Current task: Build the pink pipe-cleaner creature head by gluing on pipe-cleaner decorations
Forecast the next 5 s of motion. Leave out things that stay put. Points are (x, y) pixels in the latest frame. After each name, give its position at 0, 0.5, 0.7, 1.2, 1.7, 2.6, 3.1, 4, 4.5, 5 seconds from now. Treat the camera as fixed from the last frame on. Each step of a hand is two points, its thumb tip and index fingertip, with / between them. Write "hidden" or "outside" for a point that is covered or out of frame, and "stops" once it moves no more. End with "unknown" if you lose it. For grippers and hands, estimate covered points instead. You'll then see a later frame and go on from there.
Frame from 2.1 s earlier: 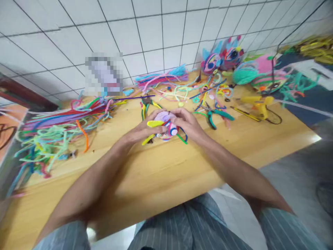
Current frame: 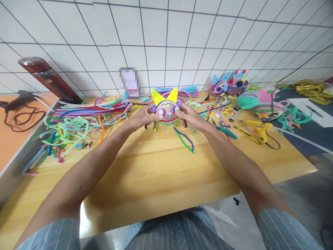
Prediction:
left hand: (165, 119)/(160, 115) (163, 122)/(159, 110) (163, 122)/(157, 111) (165, 124)/(158, 112) (165, 126)/(157, 112) (163, 123)/(158, 114) (156, 117)/(147, 95) (178, 154)/(175, 159) (186, 182)/(192, 168) (187, 177)/(188, 173)
right hand: (173, 110)/(173, 111) (168, 117)/(168, 112) (167, 120)/(169, 113) (167, 120)/(168, 113) (171, 118)/(171, 110) (250, 128)/(248, 126) (269, 142)/(253, 134) (261, 145)/(260, 145) (243, 112)/(242, 120) (223, 122)/(224, 126)

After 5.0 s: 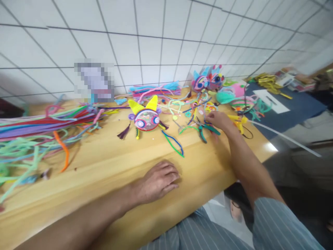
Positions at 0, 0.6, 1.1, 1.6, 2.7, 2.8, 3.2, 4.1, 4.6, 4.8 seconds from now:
short pink pipe cleaner: hidden hidden (225, 105) (254, 62) (175, 144) (178, 144) (171, 152) (187, 146) (189, 159) (180, 168)
left hand: (179, 186)/(179, 180) (178, 183)/(179, 178) (176, 180)/(179, 177) (176, 180)/(178, 178) (168, 157)/(168, 167) (168, 156)/(168, 167) (169, 156)/(168, 171) (168, 160)/(165, 173) (170, 168)/(169, 174) (167, 161)/(165, 153)
right hand: (205, 118)/(206, 121) (204, 118)/(206, 121) (223, 104)/(226, 103) (247, 62)/(247, 68) (189, 126)/(184, 129) (200, 112)/(197, 115) (183, 148)/(174, 147) (200, 136)/(200, 137) (233, 125)/(241, 128) (230, 119)/(236, 122)

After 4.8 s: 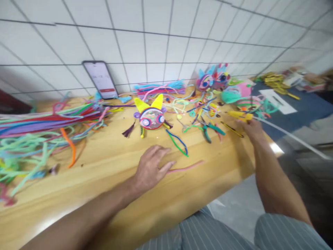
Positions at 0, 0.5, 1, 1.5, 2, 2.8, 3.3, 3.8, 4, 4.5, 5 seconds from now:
yellow hot glue gun: (241, 117) (201, 102) (163, 114) (159, 115) (148, 118) stops
left hand: (171, 160)/(169, 152) (152, 129)/(135, 112) unknown
right hand: (235, 119)/(241, 122) (197, 111)/(196, 110) (171, 120)/(176, 120) (168, 120)/(179, 122) (163, 121)/(180, 125) stops

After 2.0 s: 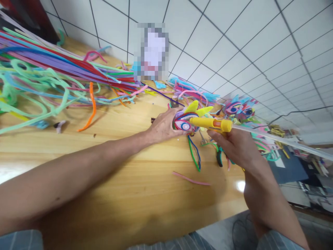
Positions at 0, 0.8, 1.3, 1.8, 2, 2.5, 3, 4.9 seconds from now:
yellow hot glue gun: (211, 124) (209, 123) (210, 123) (209, 123) (209, 123) (208, 123) (208, 123) (236, 128)
right hand: (208, 131)/(223, 142) (207, 130)/(222, 142) (208, 130)/(223, 142) (208, 130)/(221, 141) (208, 129)/(222, 141) (207, 129)/(221, 140) (207, 130)/(221, 141) (223, 135)/(220, 138)

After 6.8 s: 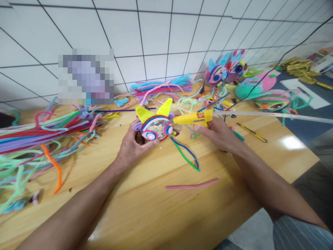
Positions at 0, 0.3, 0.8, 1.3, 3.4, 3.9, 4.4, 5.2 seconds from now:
yellow hot glue gun: (195, 118) (195, 118) (195, 118) (195, 118) hidden (167, 130) stops

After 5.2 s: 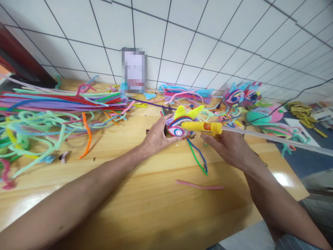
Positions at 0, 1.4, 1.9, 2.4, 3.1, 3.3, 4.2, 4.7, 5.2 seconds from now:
short pink pipe cleaner: (200, 186) (200, 186) (200, 186) (202, 164) (186, 118) (184, 120) (181, 122) (185, 121) (185, 121)
yellow hot glue gun: (203, 128) (270, 143) (266, 145) stops
right hand: (201, 133)/(209, 141) (260, 142)/(263, 147) (227, 180)/(225, 175) (207, 167)/(203, 169) (189, 118)/(186, 122) (188, 119)/(185, 122) (188, 119)/(184, 123) (196, 120)/(190, 121) (198, 122)/(192, 123)

